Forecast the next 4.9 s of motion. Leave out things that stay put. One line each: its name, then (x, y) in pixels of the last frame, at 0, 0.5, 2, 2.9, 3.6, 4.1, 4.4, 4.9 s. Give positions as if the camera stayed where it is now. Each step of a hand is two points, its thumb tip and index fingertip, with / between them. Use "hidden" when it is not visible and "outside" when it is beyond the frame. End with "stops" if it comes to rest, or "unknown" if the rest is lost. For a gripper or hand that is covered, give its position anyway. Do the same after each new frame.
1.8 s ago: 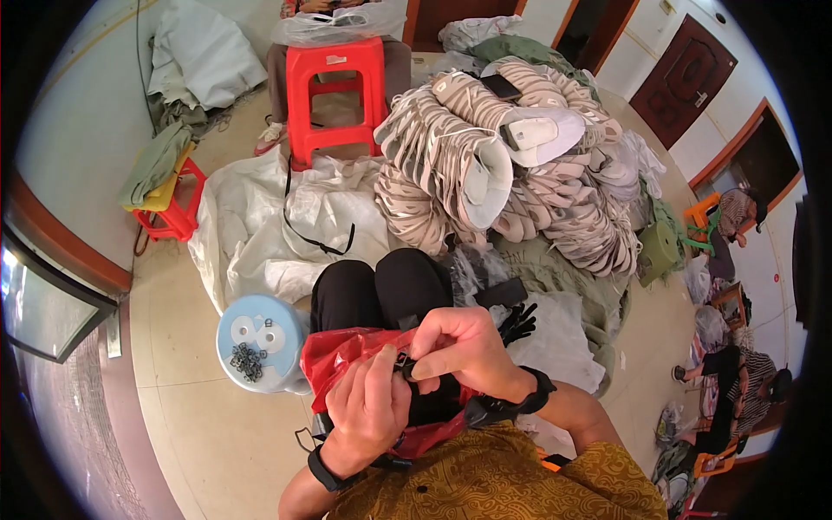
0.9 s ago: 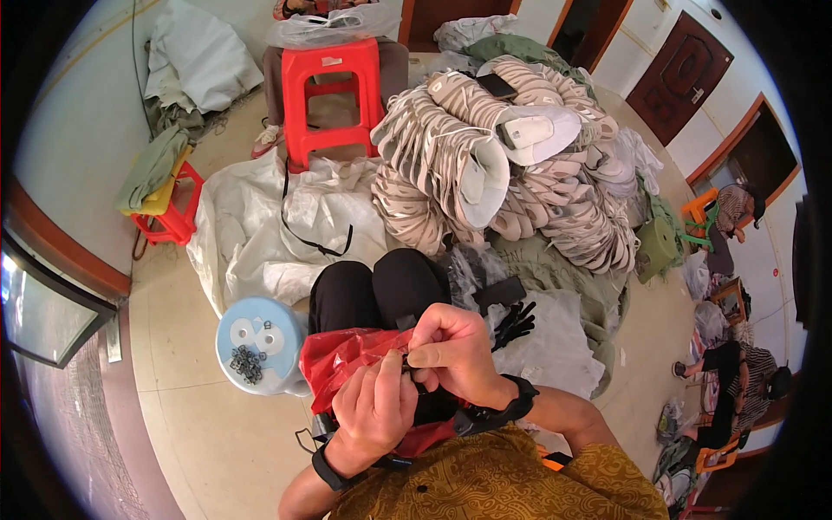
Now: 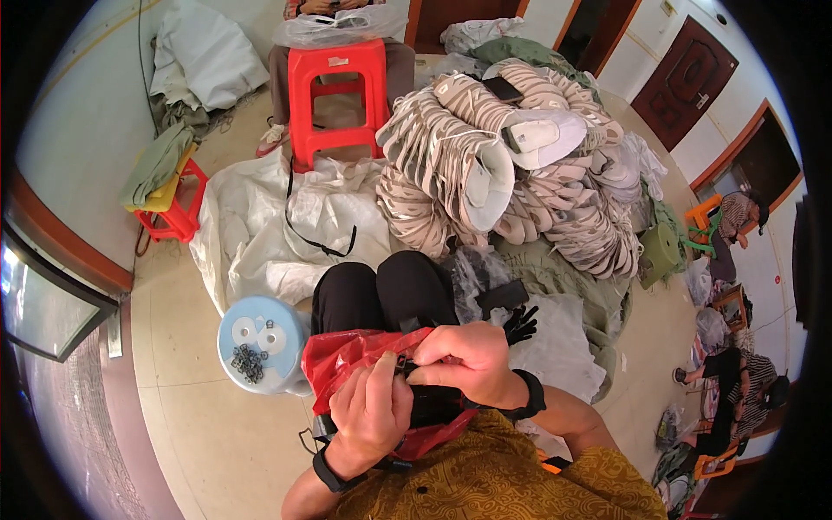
black strap with metal buckle: (404, 367) (407, 372) (426, 382) (434, 384) (444, 381) (438, 380) (442, 379) (441, 389)
left hand: (390, 372)/(389, 351) (396, 378)/(395, 359) (429, 391)/(422, 384) (434, 394)/(431, 382) (439, 392)/(437, 378) (433, 388)/(429, 378) (434, 387)/(431, 378) (434, 396)/(430, 383)
right hand: (410, 376)/(426, 359) (413, 393)/(432, 368) (429, 399)/(443, 376) (440, 400)/(450, 375) (447, 401)/(449, 365) (441, 390)/(443, 363) (446, 387)/(455, 366) (446, 381)/(448, 367)

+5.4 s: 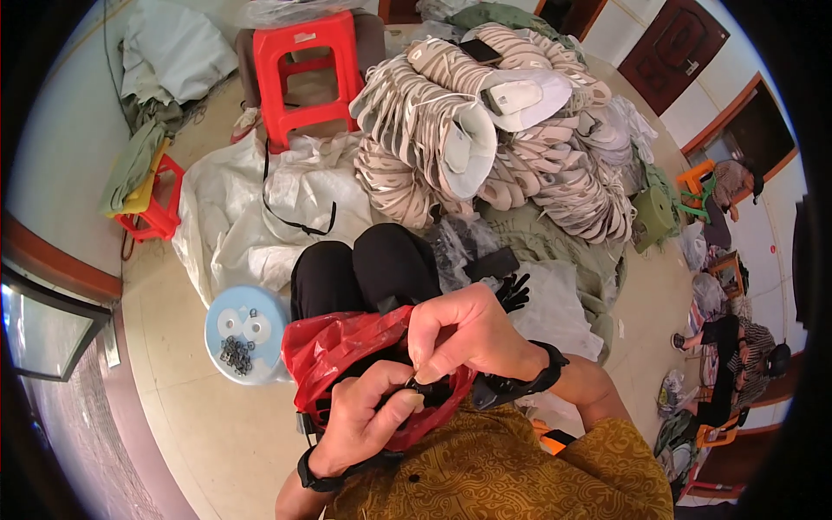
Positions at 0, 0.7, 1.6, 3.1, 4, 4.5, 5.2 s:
black strap with metal buckle: (415, 385) (412, 370) (405, 363) hidden hidden hidden hidden
left hand: (416, 395)/(410, 386) (434, 391)/(407, 361) (418, 369)/(398, 349) outside outside outside (433, 514)/(445, 484)
right hand: (424, 377)/(426, 359) (421, 374)/(436, 357) (413, 364)/(424, 341) outside outside (408, 441)/(389, 422) (410, 489)/(495, 501)

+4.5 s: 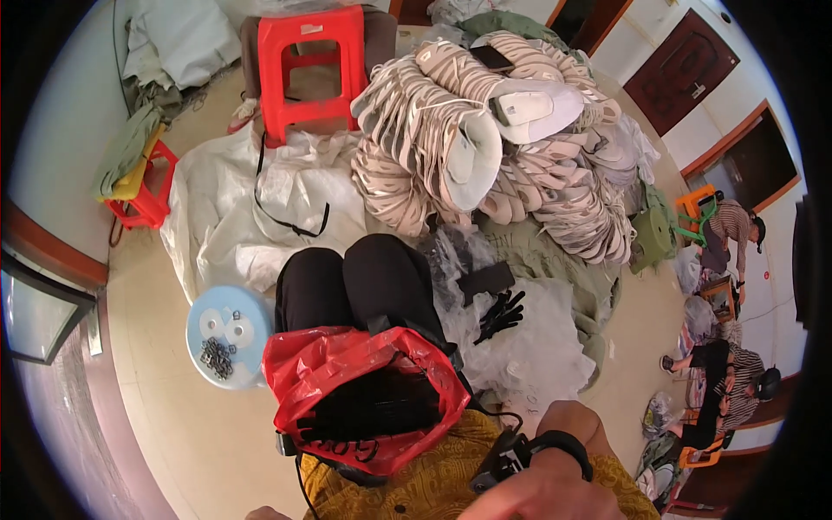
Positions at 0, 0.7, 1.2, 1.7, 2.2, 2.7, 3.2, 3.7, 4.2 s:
black strap with metal buckle: hidden hidden hidden (382, 437) (389, 414) (398, 397) (486, 354) (523, 332) hidden
left hand: outside outside outside/(395, 505) (353, 423)/(355, 401) (371, 415)/(376, 388) (397, 411)/(386, 379) (404, 414)/(403, 408) (367, 400)/(372, 389) (371, 416)/(371, 411)
right hand: outside/(387, 507) outside (438, 518)/outside (399, 456)/(390, 411) (401, 424)/(393, 397) (413, 395)/(401, 376) (413, 411)/(418, 404) (540, 312)/(537, 311) (483, 337)/(479, 323)

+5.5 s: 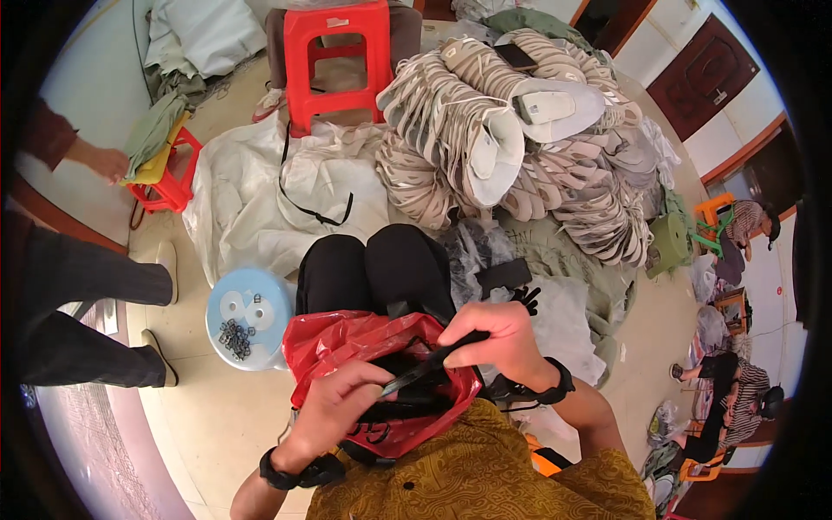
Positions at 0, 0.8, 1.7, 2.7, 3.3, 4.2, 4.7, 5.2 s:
black strap: (430, 361) (422, 345) (417, 354) (409, 365) (386, 357) (429, 359) (428, 361) (428, 373)
small metal buckle: hidden hidden hidden hidden (311, 323) (394, 358) (397, 356) (394, 363)
left hand: (373, 382)/(382, 368) (425, 370)/(420, 330) (255, 339)/(258, 335) (255, 335)/(256, 329) (295, 326)/(299, 303) (384, 363)/(394, 340) (383, 352)/(397, 334) (390, 356)/(404, 342)
right hand: (447, 362)/(443, 336) (421, 365)/(434, 353) (426, 363)/(430, 350) (416, 376)/(415, 360) (397, 369)/(392, 353) (431, 366)/(421, 356) (432, 367)/(418, 351) (432, 378)/(390, 348)

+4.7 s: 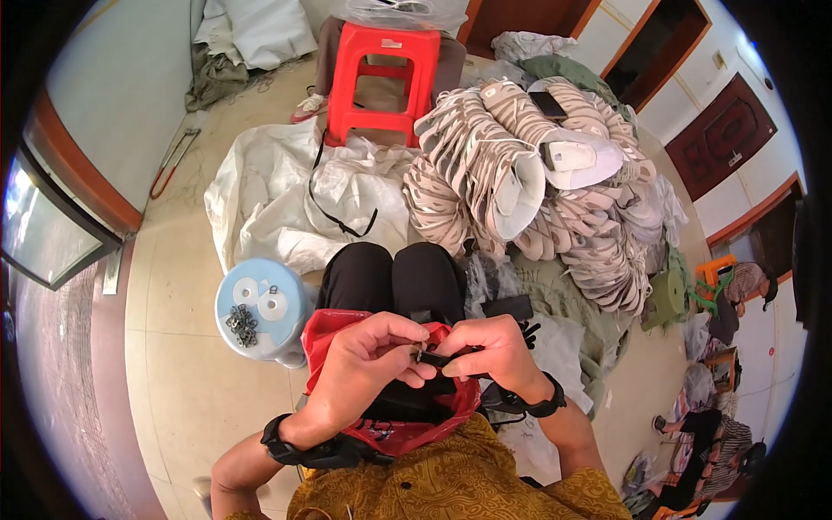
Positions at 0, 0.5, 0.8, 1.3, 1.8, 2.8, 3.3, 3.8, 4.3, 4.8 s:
black strap: (446, 363) (444, 374) (440, 374) (442, 372) (461, 389) (432, 365) (432, 382) (429, 395) (421, 392) (430, 375)
small metal buckle: (420, 354) (415, 362) (414, 363) (429, 367) (426, 368) (428, 364) (430, 377) (431, 391) (437, 391) (429, 377)
left hand: (409, 349)/(423, 334) (412, 354)/(426, 344) (412, 357)/(426, 346) (419, 369)/(428, 348) (423, 381)/(436, 355) (418, 372)/(426, 348) (433, 392)/(443, 371) (429, 409)/(441, 378) (435, 409)/(445, 374) (432, 389)/(432, 363)
right hand: (447, 369)/(436, 354) (445, 380)/(413, 347) (443, 380)/(417, 351) (444, 380)/(423, 348) (443, 387)/(417, 329) (440, 382)/(436, 369) (435, 387)/(437, 382) (430, 395)/(432, 394) (429, 396)/(433, 399) (438, 387)/(444, 355)

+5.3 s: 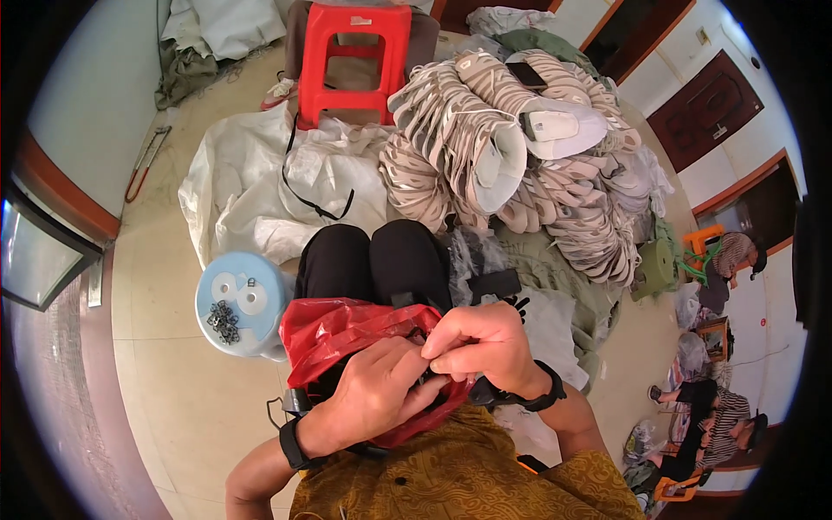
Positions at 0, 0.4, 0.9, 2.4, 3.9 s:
black strap: (426, 373) (429, 379) (420, 380) (415, 406) (406, 363)
small metal buckle: (420, 374) (423, 382) (418, 381) (408, 412) (402, 364)
left hand: (434, 376)/(431, 357) (442, 385)/(436, 362) (445, 386)/(433, 367) (432, 407)/(416, 400) (404, 374)/(408, 348)
right hand: (439, 359)/(432, 350) (440, 371)/(451, 356) (438, 372)/(451, 366) (437, 397)/(451, 387) (428, 359)/(421, 352)

